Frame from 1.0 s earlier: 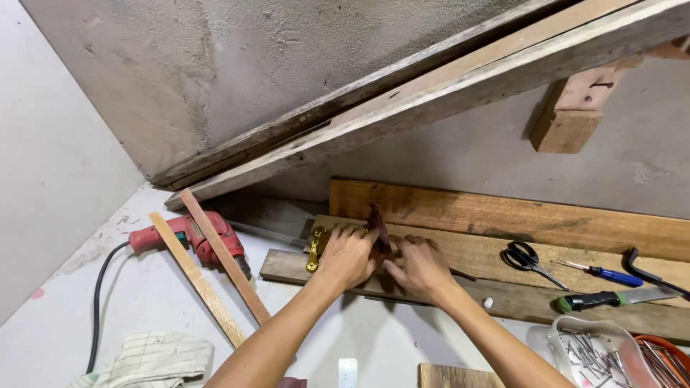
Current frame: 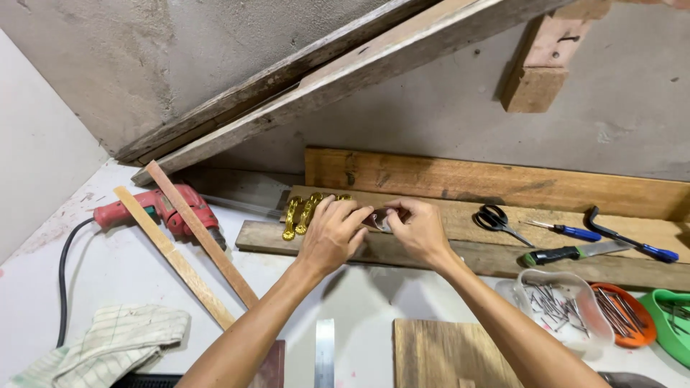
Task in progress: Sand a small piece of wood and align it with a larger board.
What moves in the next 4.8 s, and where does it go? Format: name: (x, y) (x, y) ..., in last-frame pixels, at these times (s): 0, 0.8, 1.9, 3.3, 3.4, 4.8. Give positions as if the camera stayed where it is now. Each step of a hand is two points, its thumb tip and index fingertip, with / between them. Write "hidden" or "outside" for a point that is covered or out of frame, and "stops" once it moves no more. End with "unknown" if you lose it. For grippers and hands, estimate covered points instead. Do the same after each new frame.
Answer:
small folded maroon sandpaper piece: (379, 220) outside outside outside outside outside
left hand: (364, 232)/(368, 208) outside outside outside outside outside
right hand: (390, 212)/(387, 206) outside outside outside outside outside

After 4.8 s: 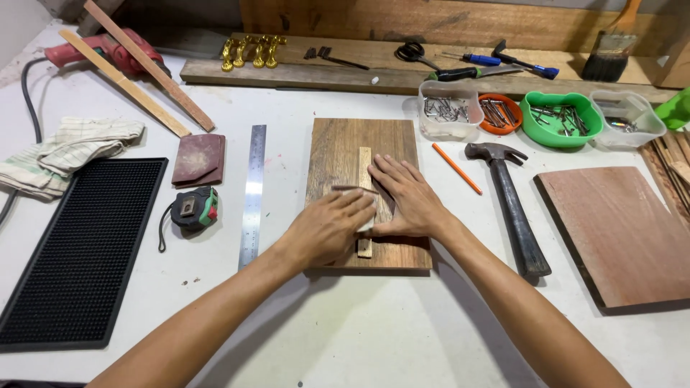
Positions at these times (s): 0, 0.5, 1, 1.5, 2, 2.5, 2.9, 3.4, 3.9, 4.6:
small folded maroon sandpaper piece: (358, 207) (352, 204) (353, 204) (352, 187) (353, 206) (351, 149) (350, 204) (351, 160) (331, 170) hidden
left hand: (362, 228)/(371, 203) (350, 224)/(364, 202) (357, 229)/(364, 202) (357, 209)/(364, 185) (366, 234)/(366, 201) (365, 164)/(367, 141) (361, 228)/(365, 203) (360, 177)/(365, 158) (349, 215)/(341, 167) (368, 202)/(360, 183)
right hand: (369, 233)/(372, 164) (367, 240)/(370, 167) (367, 241)/(370, 165) (365, 240)/(370, 163) (365, 237)/(378, 160) (364, 238)/(383, 155) (367, 237)/(377, 160) (363, 238)/(377, 150) (377, 196)/(368, 156) (403, 159)/(381, 150)

